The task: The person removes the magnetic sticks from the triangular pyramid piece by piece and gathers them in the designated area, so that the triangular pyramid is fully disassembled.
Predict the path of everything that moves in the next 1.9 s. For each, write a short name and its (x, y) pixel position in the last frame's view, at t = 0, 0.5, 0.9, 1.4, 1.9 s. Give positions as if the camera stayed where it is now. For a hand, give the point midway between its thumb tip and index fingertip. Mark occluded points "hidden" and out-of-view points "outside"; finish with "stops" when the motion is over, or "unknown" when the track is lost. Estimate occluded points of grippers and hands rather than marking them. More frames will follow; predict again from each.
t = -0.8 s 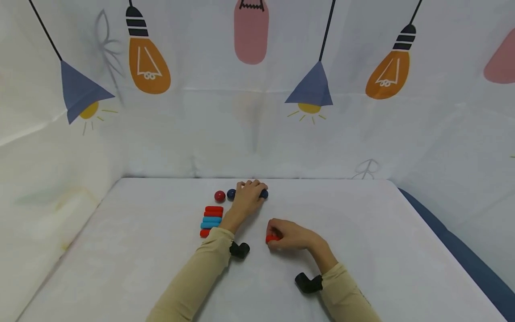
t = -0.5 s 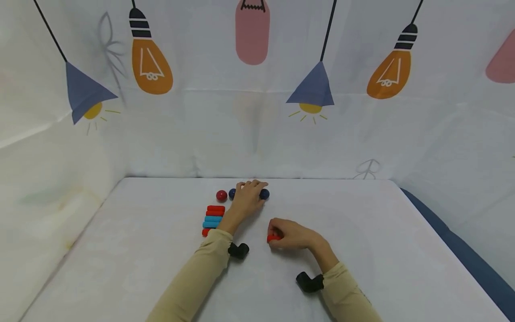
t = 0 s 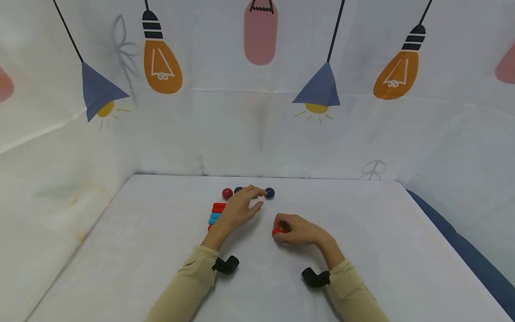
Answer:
red magnetic stick: (278, 231) (271, 221) (267, 219) (246, 217) (220, 226)
left hand: (265, 201) (263, 221) (262, 226) (240, 223) (213, 230)
right hand: (276, 238) (272, 223) (272, 224) (271, 230) (271, 233)

